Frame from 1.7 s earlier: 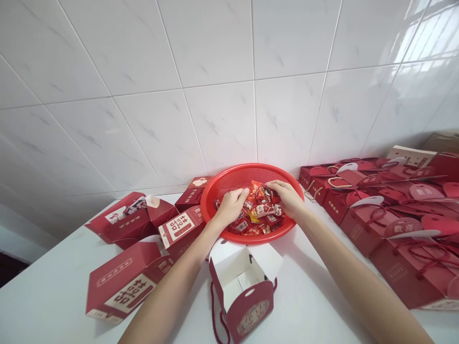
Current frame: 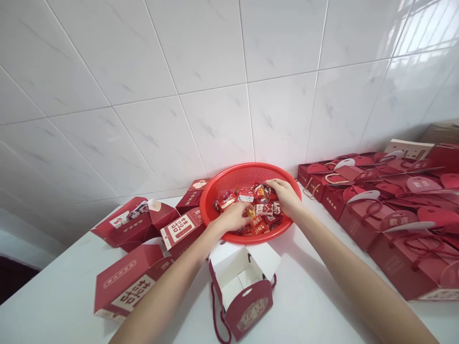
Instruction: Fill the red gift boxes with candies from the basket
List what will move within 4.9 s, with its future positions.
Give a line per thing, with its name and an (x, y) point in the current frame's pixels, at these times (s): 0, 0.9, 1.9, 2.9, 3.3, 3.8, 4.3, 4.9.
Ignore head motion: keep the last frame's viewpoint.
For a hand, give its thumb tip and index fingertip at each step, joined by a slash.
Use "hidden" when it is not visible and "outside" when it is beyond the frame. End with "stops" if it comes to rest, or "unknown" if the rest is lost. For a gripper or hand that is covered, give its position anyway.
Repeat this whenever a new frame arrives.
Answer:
handful of red and yellow wrapped candies: (265, 188) (258, 191) (267, 194) stops
left hand: (251, 220)/(254, 211) (254, 208)/(258, 203) (261, 235)/(270, 219) (264, 233)/(272, 220) (255, 230)/(261, 224) (244, 214)/(257, 212) (243, 206)/(257, 204) (246, 230)/(254, 226)

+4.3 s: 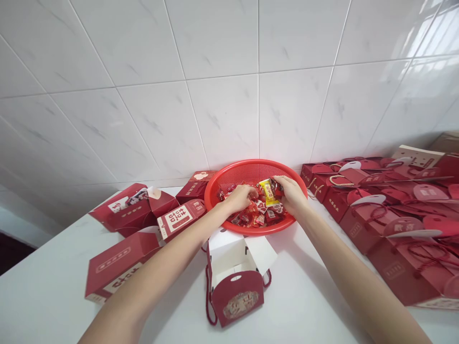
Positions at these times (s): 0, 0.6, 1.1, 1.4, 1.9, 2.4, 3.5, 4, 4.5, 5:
red gift box with cord handles: (237, 278) (237, 278) (237, 278) (237, 278) (237, 278) (237, 278) hidden (243, 282) (242, 284) (245, 288)
handful of red and yellow wrapped candies: (270, 191) (271, 194) (271, 192) (271, 193) (268, 192) (270, 193) (268, 189) (248, 231) (235, 254) (241, 295)
left hand: (244, 200)/(258, 200) (245, 225)/(254, 221) (255, 189)/(260, 190) (255, 181)/(258, 179) stops
right hand: (272, 177)/(273, 180) (271, 178)/(272, 180) (272, 178)/(272, 179) (271, 177)/(272, 179) (269, 177)/(271, 180) (269, 177)/(271, 179) (267, 171)/(266, 176) (235, 219)/(233, 221) (231, 240)/(235, 246) (239, 241)/(236, 243)

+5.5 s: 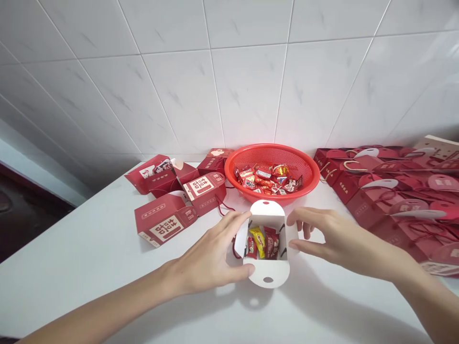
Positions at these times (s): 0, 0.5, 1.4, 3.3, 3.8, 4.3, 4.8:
red gift box with cord handles: (265, 245) (267, 241) (265, 243) hidden hidden outside outside
red gift box with cream label: (205, 191) (205, 191) (205, 191) (205, 191) (205, 191) (213, 193) (214, 215)
left hand: (251, 264)/(256, 213) (260, 265)/(264, 228) (253, 241)/(256, 235) (221, 296)/(235, 272) (219, 266)/(227, 253) (223, 197)/(214, 170) (225, 212)/(219, 181)
right hand: (292, 239)/(291, 234) (281, 253)/(274, 242) (278, 237)/(279, 220) unknown

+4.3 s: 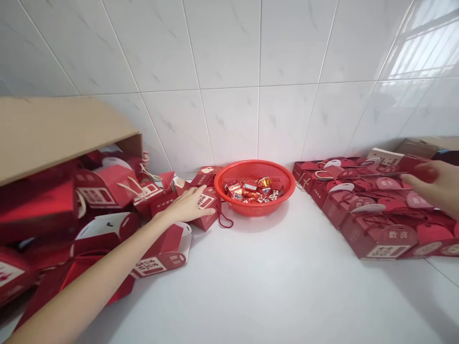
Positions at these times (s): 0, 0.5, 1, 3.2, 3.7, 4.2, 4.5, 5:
red gift box with cream label: (204, 207) (206, 226) (263, 233) (270, 239) stops
left hand: (213, 209)/(204, 186) (215, 220)/(209, 194) (252, 258)/(257, 202) (251, 208)/(256, 193) (263, 180)/(264, 178) (266, 206)/(272, 194) (247, 183)/(251, 180) (242, 168)/(237, 164)

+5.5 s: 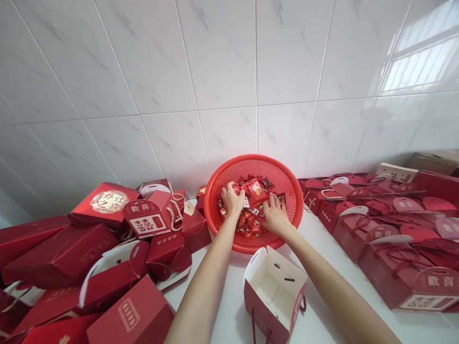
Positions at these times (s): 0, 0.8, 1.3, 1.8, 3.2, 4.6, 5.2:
red plastic basket: (253, 203) (261, 198) (259, 198) (257, 197) (260, 192) stops
white and red wrapped candy: hidden hidden hidden hidden (257, 200) (255, 205) (264, 213)
left hand: (241, 190)/(235, 183) (248, 188)/(252, 182) (258, 217)/(264, 210) (244, 209)/(254, 203) (255, 203)/(255, 202) (247, 203)/(249, 203) (252, 211)/(251, 204)

